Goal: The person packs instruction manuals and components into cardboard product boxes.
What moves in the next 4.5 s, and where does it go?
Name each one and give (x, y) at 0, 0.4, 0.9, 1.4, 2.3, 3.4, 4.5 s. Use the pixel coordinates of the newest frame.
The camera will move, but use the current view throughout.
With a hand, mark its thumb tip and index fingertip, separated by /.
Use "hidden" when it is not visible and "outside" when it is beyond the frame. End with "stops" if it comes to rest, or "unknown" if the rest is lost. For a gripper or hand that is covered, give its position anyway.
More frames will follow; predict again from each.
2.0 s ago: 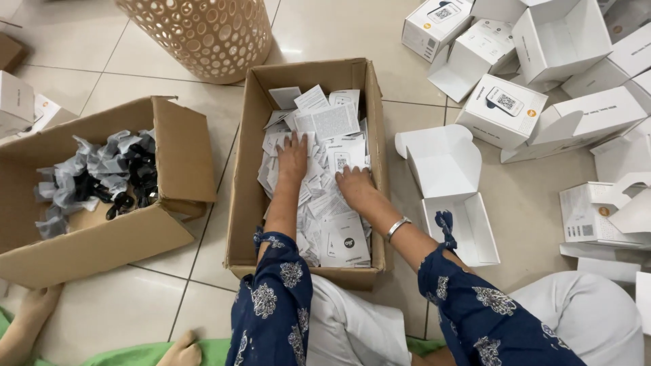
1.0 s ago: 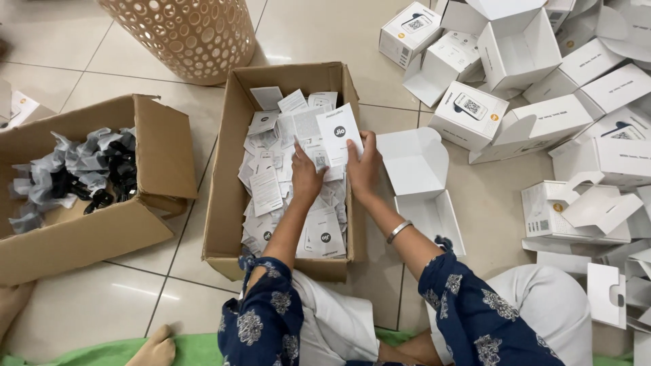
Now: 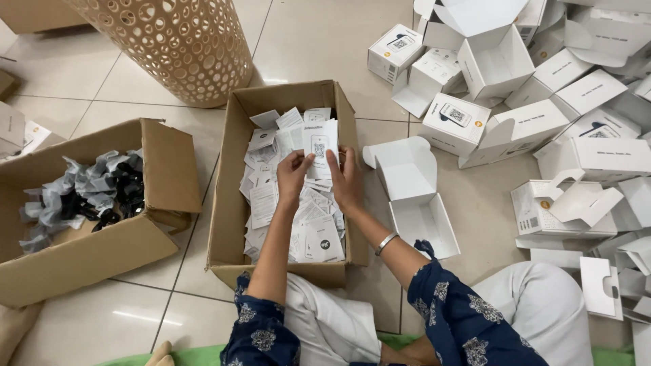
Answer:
bunch of white instruction leaflets: (320, 148) (330, 153) (329, 149) (412, 207) (422, 231) (412, 252) hidden
folded white cardboard insert: (582, 200) (582, 200) (582, 200) (582, 200) (582, 200) (414, 212) (397, 214)
left hand: (309, 153)/(310, 154) (275, 171)/(272, 160) (290, 164)/(292, 160) (366, 180)/(363, 179) (404, 208)/(402, 198) (376, 206)/(380, 196) (386, 234)/(389, 209)
right hand: (332, 153)/(337, 151) (335, 161)/(345, 150) (333, 159)/(344, 149) (412, 214)/(424, 201) (427, 231)/(427, 211) (433, 207)/(426, 187) (400, 248)/(401, 243)

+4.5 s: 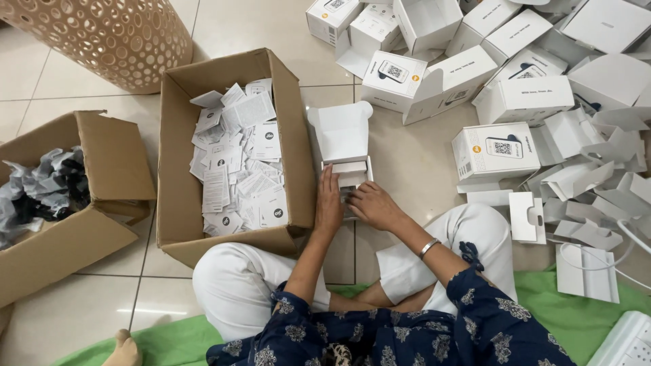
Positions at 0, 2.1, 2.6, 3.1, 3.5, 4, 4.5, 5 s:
folded white cardboard insert: (348, 177) hidden hidden (355, 206) (355, 206) (355, 206) (355, 206) hidden
white cardboard insert tray: hidden hidden hidden hidden (462, 130) (370, 161) (363, 180) (359, 188)
left hand: (338, 198)/(337, 173) outside outside outside (431, 63)/(425, 54) (362, 138)/(357, 131) (338, 176)/(329, 164) (337, 173)/(341, 167)
right hand: (350, 208)/(351, 203) outside unknown

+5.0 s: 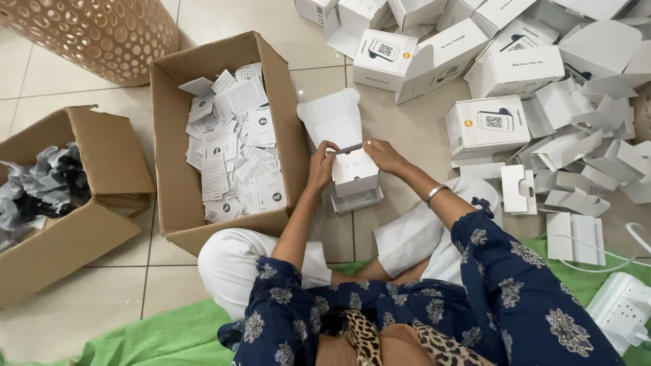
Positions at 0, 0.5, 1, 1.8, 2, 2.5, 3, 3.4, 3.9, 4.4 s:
white product box with hinged lid: (353, 183) (353, 183) (353, 183) (352, 181) (355, 184) (363, 189) (360, 188) (368, 198) (367, 199) (352, 181)
white cardboard insert tray: (354, 170) (353, 174) (353, 177) (349, 169) (351, 174) (362, 181) (360, 185) (368, 195) hidden hidden
left hand: (332, 156)/(336, 150) (333, 158)/(334, 152) (332, 160)/(335, 153) (325, 160)/(319, 152) (326, 162)/(320, 151) (320, 149)/(326, 142) (334, 161)/(335, 142) (344, 165)/(358, 163) (356, 184)/(355, 165) (337, 170)/(323, 158)
right hand: (364, 144)/(364, 152) (362, 153)/(363, 151) (361, 155)/(361, 152) (362, 181)/(362, 153) (364, 187)/(364, 165) (406, 128)/(387, 131) (395, 152)/(384, 151) (399, 164)/(385, 166) (389, 180)/(394, 169) (365, 169)/(371, 152)

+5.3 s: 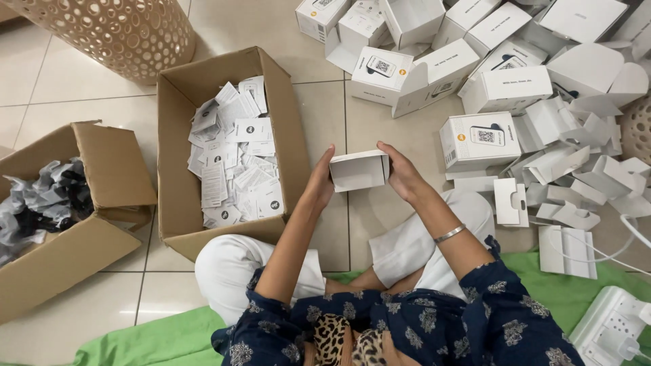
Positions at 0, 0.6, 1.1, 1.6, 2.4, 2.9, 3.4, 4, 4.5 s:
white product box with hinged lid: (359, 171) (360, 168) (359, 167) (356, 163) (310, 189) (278, 141) (258, 19) (251, 53) (298, 206)
brown cardboard carton of leaflets: (232, 153) (232, 153) (232, 153) (232, 153) (171, 159) (154, 159) (147, 160) (138, 153) (141, 158)
left hand: (331, 147)/(340, 154) (337, 146)/(334, 144) (337, 144)/(336, 138) (342, 166)/(335, 139) (230, 149)/(216, 112) (224, 145)/(202, 114) (217, 151)/(198, 115) (213, 148)/(194, 114) (209, 142)/(190, 109)
right hand: (382, 143)/(371, 150) (381, 140)/(372, 142) (380, 137)/(372, 140) (368, 158)/(372, 130) (328, 213)/(302, 219) (299, 100)/(278, 90) (273, 111)/(277, 100) (247, 94)/(240, 61) (329, 244)/(297, 233)

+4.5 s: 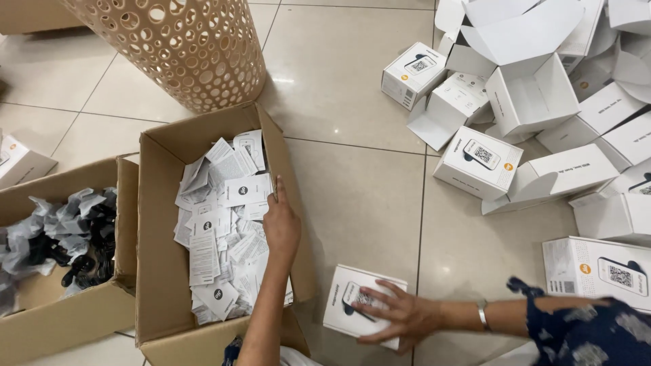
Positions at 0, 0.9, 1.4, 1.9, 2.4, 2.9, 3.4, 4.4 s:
white product box with hinged lid: (413, 75) (404, 96) (386, 219) (408, 306) (412, 315) (429, 355) (425, 340) outside
brown cardboard carton of leaflets: (222, 234) (223, 225) (223, 245) (236, 246) stops
left hand: (285, 213)/(275, 177) (286, 217)/(277, 180) (293, 228)/(284, 191) (369, 255)/(358, 228) (388, 292)/(365, 284) (422, 347)/(407, 276) (378, 190)/(373, 187) (254, 239)/(254, 237)
right hand: (393, 360)/(362, 343) (393, 128)/(400, 104) (394, 266)/(403, 245) (455, 324)/(447, 305) (430, 328)/(451, 306) (523, 310)/(478, 290) outside (285, 240)/(277, 211)

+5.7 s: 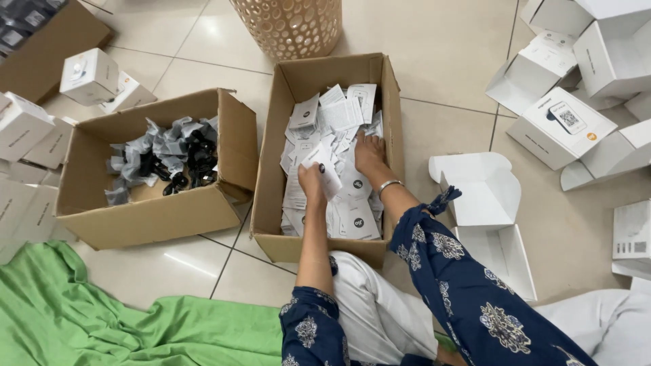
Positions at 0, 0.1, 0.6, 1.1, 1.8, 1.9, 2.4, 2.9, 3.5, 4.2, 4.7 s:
bunch of white instruction leaflets: (322, 170) (325, 170) (323, 165) (316, 171) (307, 164) (311, 161) (386, 154) (484, 247) (462, 247) stops
notched white cardboard insert: outside outside outside outside outside outside outside outside outside (593, 180) (464, 209)
left hand: (316, 164)/(315, 160) (317, 162)/(315, 158) (312, 161)/(312, 159) (306, 159)/(301, 153) (296, 158)/(295, 156) (298, 155)/(297, 153) (374, 145)/(369, 144) (473, 222)/(462, 201) (626, 258)/(623, 225) (586, 189)/(572, 182) (467, 193)/(467, 197)
right hand: (363, 157)/(362, 131) (361, 153)/(362, 136) (335, 134)/(337, 132) (316, 143)/(313, 142) (346, 158)/(338, 156) (341, 152)/(339, 152) (406, 174)/(410, 166) (500, 244)/(512, 228) outside (569, 204)/(580, 195) (523, 245)/(509, 225)

